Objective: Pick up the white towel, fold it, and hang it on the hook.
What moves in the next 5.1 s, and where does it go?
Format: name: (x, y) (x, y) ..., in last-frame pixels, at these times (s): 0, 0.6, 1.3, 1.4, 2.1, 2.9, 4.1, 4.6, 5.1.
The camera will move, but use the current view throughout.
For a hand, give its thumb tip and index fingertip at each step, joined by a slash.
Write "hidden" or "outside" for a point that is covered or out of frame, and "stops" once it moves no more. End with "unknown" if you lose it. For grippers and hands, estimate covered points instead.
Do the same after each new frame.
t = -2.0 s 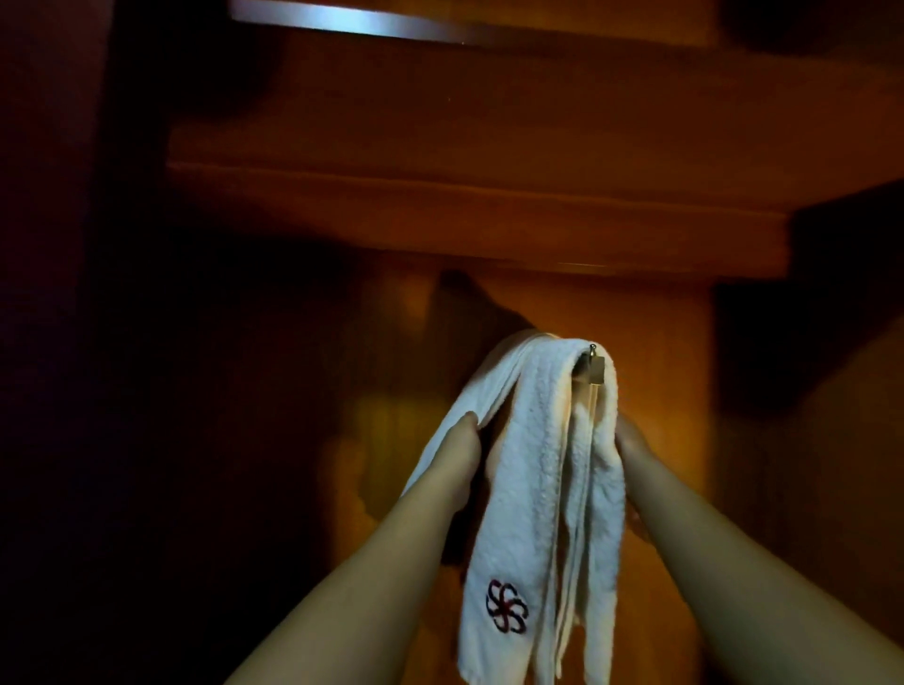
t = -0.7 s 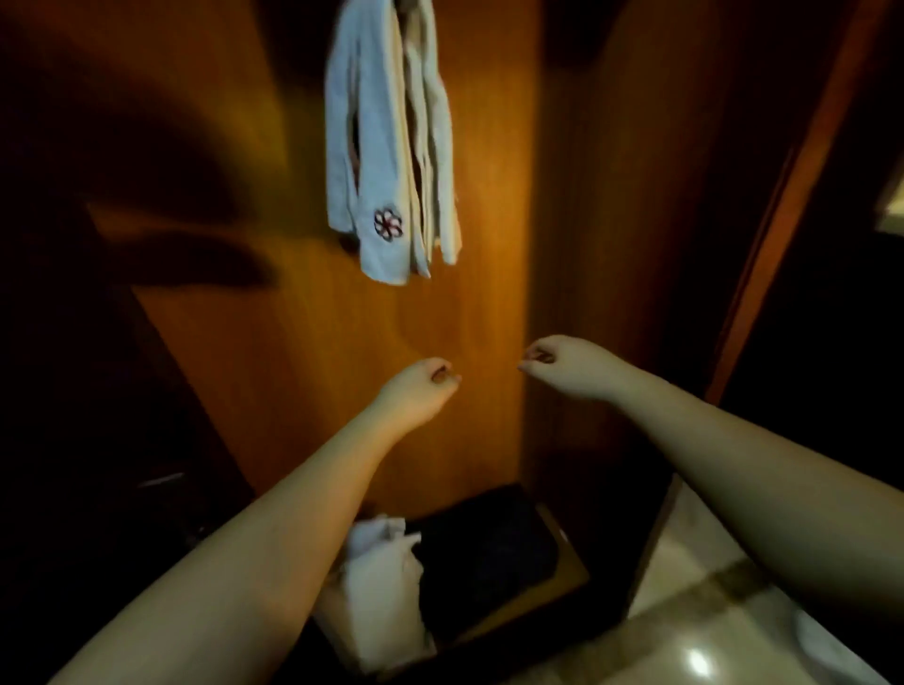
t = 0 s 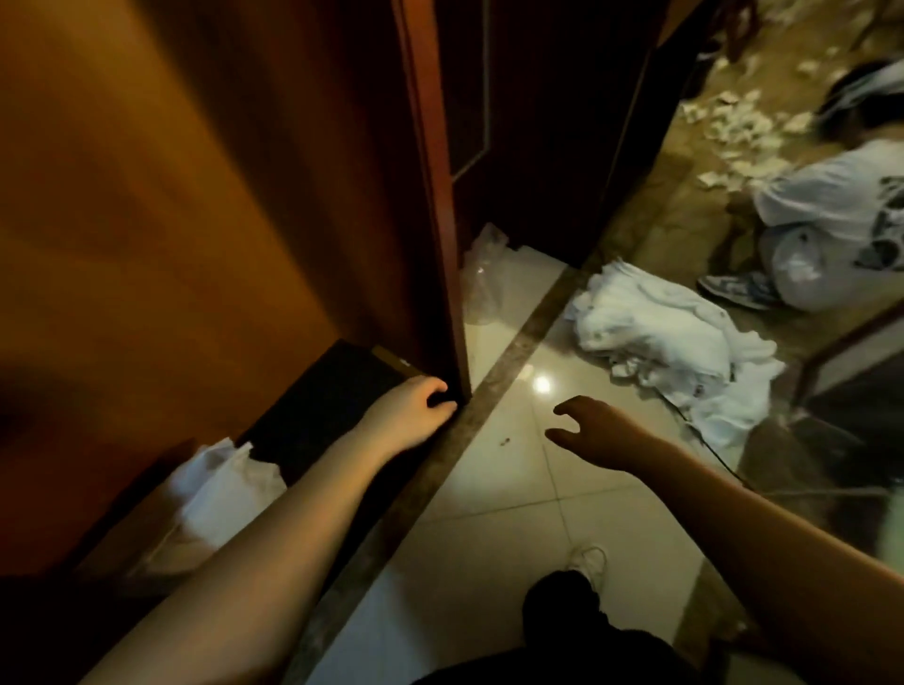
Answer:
white towel with red flower: hidden hidden hidden hidden (626, 321) (644, 347) (725, 191) (740, 211) (663, 240)
left hand: (456, 398)/(447, 380) (636, 305)/(623, 306) (660, 253)/(653, 259) (660, 261)/(654, 266) (648, 335)/(643, 331) (649, 361)/(647, 365) (728, 193)/(712, 222) (733, 167)/(730, 173) (659, 181)/(654, 195)
right hand: (545, 430)/(555, 410) (706, 352)/(707, 352) (726, 313)/(726, 324) (721, 319)/(721, 330) (679, 348)/(683, 340) (686, 363)/(684, 362) (741, 171)/(729, 190) (761, 153)/(752, 162) (696, 247)/(694, 250)

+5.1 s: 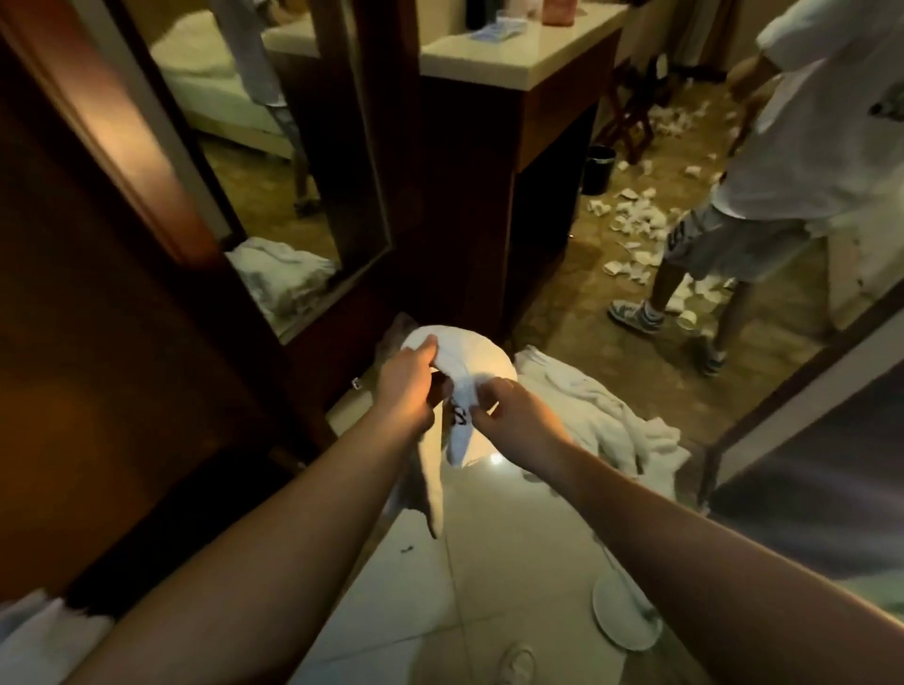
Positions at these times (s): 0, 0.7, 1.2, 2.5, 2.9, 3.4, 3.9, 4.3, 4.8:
white towel with red flower: (455, 388) outside outside outside outside outside outside hidden hidden
left hand: (431, 337)/(432, 348) outside outside unknown
right hand: (471, 405)/(473, 406) outside outside unknown

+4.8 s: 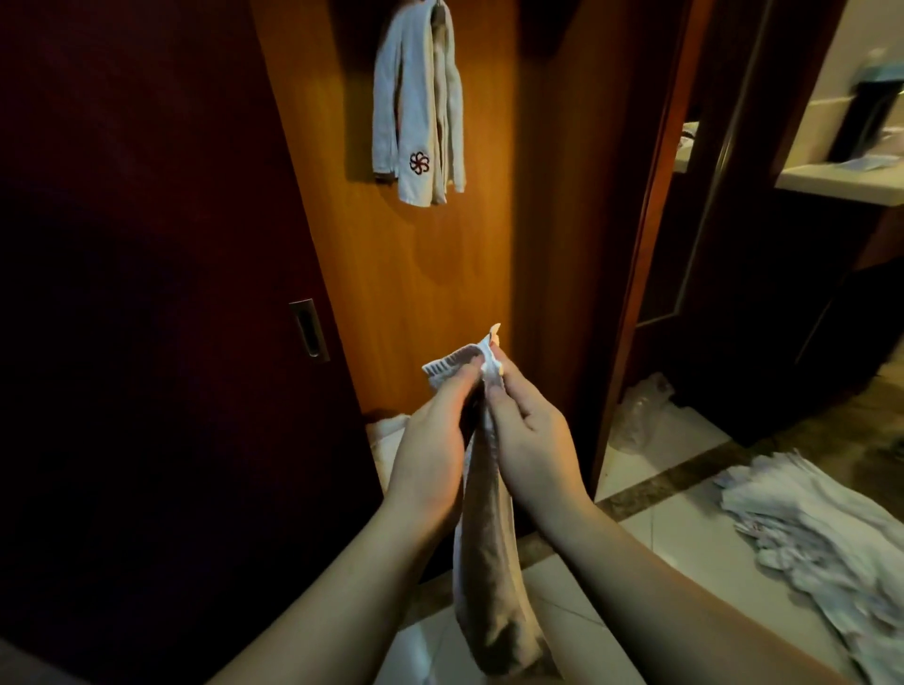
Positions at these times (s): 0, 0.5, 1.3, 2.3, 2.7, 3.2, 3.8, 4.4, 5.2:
white towel with red flower: (487, 523) (517, 494) (538, 454) (526, 434) (519, 430) (512, 419) (496, 443) (511, 499) (500, 536)
left hand: (463, 376)/(490, 359) (492, 354)/(518, 346) (445, 347)/(434, 352) (423, 288)/(425, 298) (391, 274)/(411, 282) (388, 254)/(410, 270) (399, 280)/(416, 300) (401, 349)/(422, 373) (495, 394)/(507, 382)
right hand: (487, 385)/(485, 340) (529, 352)/(513, 328) (611, 333)/(601, 350) (619, 290)/(600, 293) (629, 272)/(617, 267) (599, 257)/(603, 257) (590, 318)/(568, 308) (556, 372)/(542, 380) (515, 385)/(498, 364)

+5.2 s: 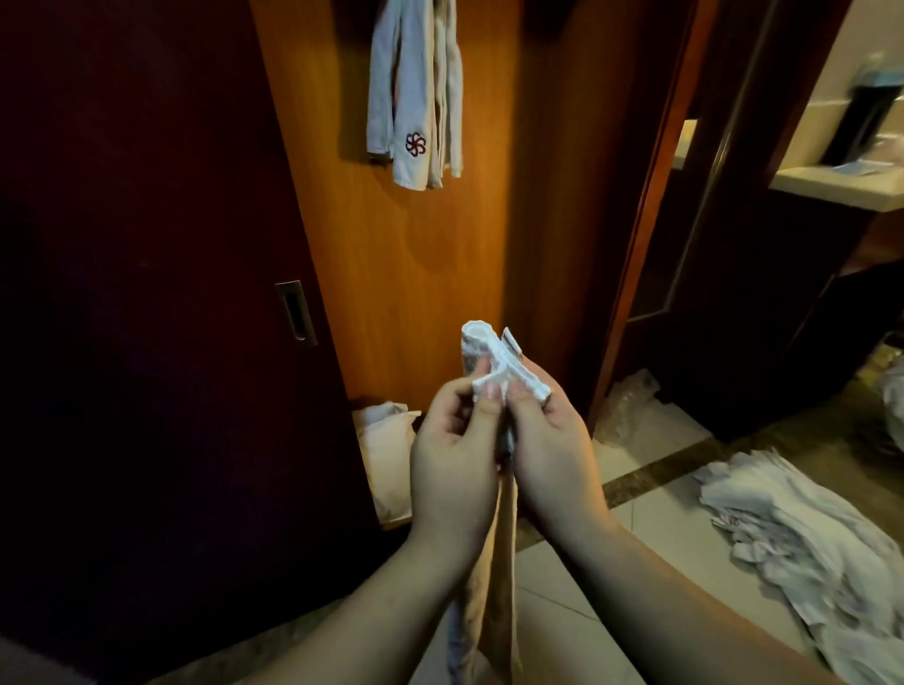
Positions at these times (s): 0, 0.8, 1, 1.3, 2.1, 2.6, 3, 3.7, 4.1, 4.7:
white towel with red flower: (489, 530) (492, 495) (501, 469) (513, 447) (501, 400) (517, 388) (505, 332) (493, 256) (460, 111) (450, 117)
left hand: (488, 385)/(501, 372) (474, 322)/(527, 352) (474, 328)/(451, 304) (505, 362)/(504, 352) (451, 224)/(451, 235) (472, 235)/(466, 241) (471, 239)/(499, 287) (476, 310)/(480, 304) (504, 213)/(554, 232) (440, 181)/(506, 200)
right hand: (508, 376)/(492, 354) (507, 362)/(499, 332) (514, 331)/(507, 302) (533, 248)/(516, 231) (547, 357)/(482, 376) (526, 413)/(498, 408) (555, 255)/(519, 261) (544, 123)/(538, 130) (487, 51)/(488, 75) outside/(555, 17)

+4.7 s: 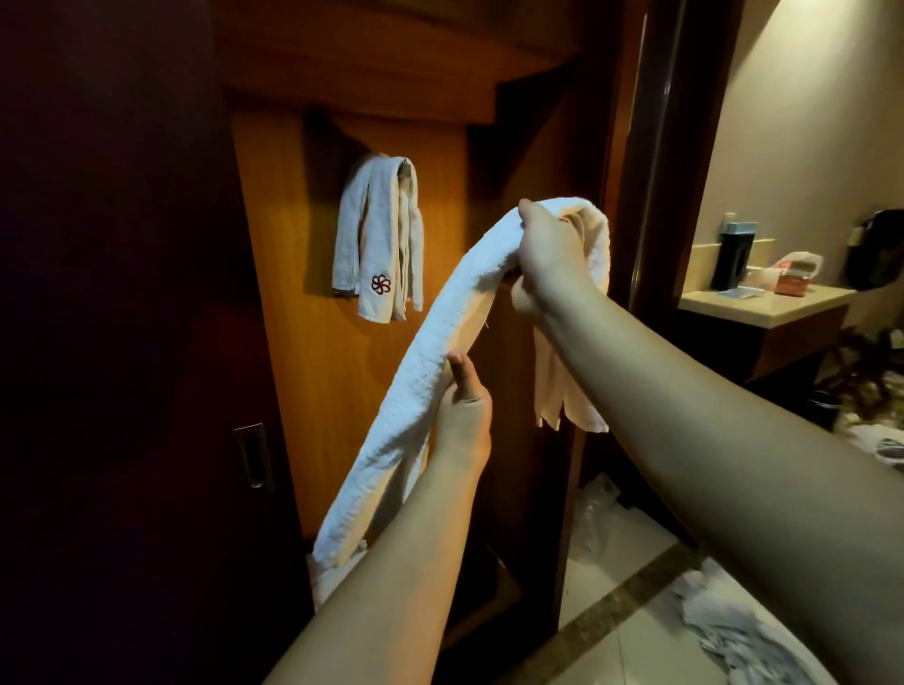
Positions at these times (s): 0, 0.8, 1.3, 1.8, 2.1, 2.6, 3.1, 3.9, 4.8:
white towel with red flower: (452, 318) (460, 289) (462, 224) (428, 156) (406, 142) (389, 151) (388, 161) (383, 179) hidden
left hand: (436, 360)/(486, 358) (384, 283)/(397, 280) (393, 205)/(414, 219) (357, 126)/(381, 155) (346, 114)/(365, 146) (335, 136)/(356, 161) (365, 192)/(389, 208) (374, 307)/(378, 314) (531, 554)/(523, 539)
right hand: (516, 207)/(519, 223) (548, 294)/(557, 306) (521, 225)/(520, 233) (488, 140)/(467, 157) (467, 118)/(450, 135) (446, 145)/(436, 160) (431, 206)/(419, 209) (451, 308)/(451, 320) (592, 590)/(605, 578)

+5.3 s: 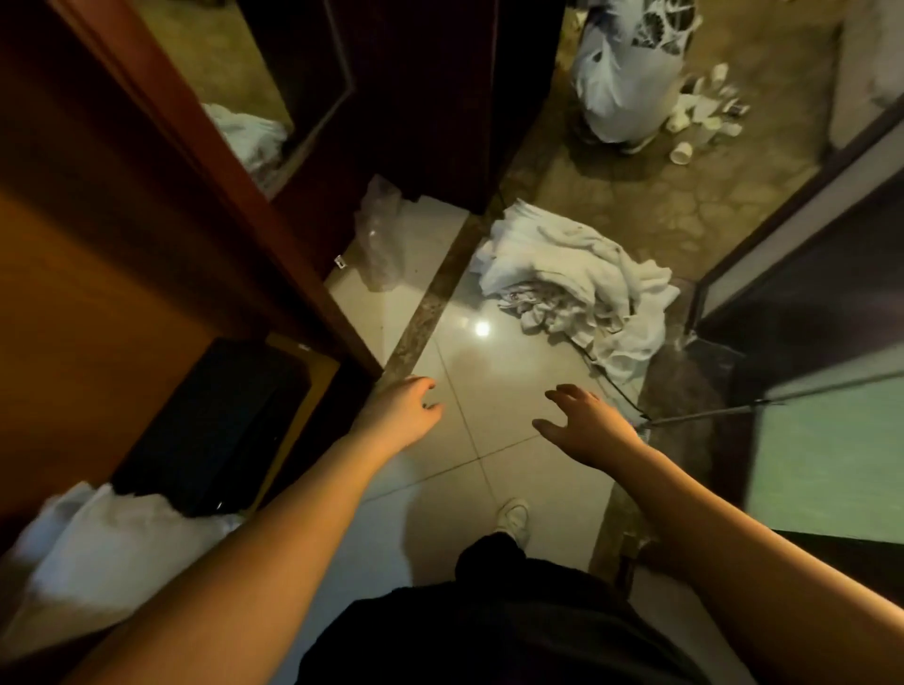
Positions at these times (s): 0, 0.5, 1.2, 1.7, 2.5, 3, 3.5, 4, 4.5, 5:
white towel with red flower: hidden (544, 278) (544, 278) (552, 282) (571, 249) (588, 147) (587, 113) (543, 125) (321, 282) (11, 635)
left hand: (441, 400)/(431, 378) (518, 274)/(510, 262) (543, 213)/(539, 216) (556, 265)/(553, 262) (562, 206)/(559, 211) (565, 72)/(567, 79) outside/(554, 19) (496, 113)/(496, 113) (180, 115)/(205, 115) outside
right hand: (533, 420)/(547, 390) (602, 314)/(615, 298) (598, 241)/(607, 242) (576, 281)/(585, 276) (597, 228)/(598, 231) (649, 137)/(647, 143) outside outside (383, 158)/(370, 177) outside

